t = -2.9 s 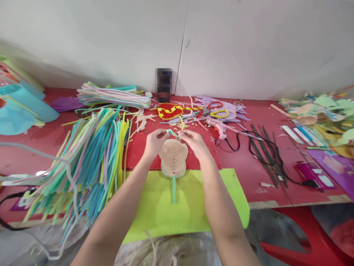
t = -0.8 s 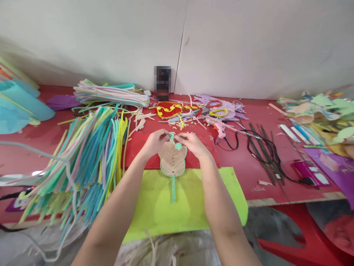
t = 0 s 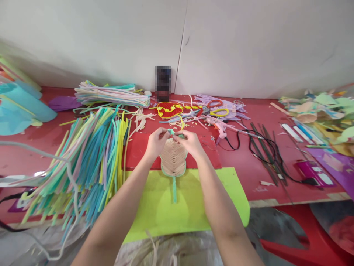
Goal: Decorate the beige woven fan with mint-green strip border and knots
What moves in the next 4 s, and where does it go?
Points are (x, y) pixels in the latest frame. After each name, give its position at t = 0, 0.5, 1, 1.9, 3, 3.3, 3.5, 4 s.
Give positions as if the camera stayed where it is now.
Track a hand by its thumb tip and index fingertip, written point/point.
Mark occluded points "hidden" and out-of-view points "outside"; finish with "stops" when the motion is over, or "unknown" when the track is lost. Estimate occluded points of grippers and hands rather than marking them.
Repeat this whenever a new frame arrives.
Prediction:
mint-green knotted pipe cleaner: (171, 132) (172, 132) (173, 133) (173, 133) (173, 134) (176, 125) (176, 125) (176, 134)
left hand: (169, 132)/(170, 135) (167, 129)/(169, 135) (170, 133)/(171, 134) (170, 132)/(171, 134) (172, 135)/(173, 132) (169, 123)/(170, 126) (173, 128)/(174, 128) (172, 131)/(176, 131)
right hand: (173, 137)/(173, 136) (175, 135)/(175, 136) (177, 132)/(176, 130) (177, 131)/(178, 133) (176, 135)/(173, 136) (182, 125)/(179, 127) (183, 124)/(178, 127) (179, 132)/(179, 132)

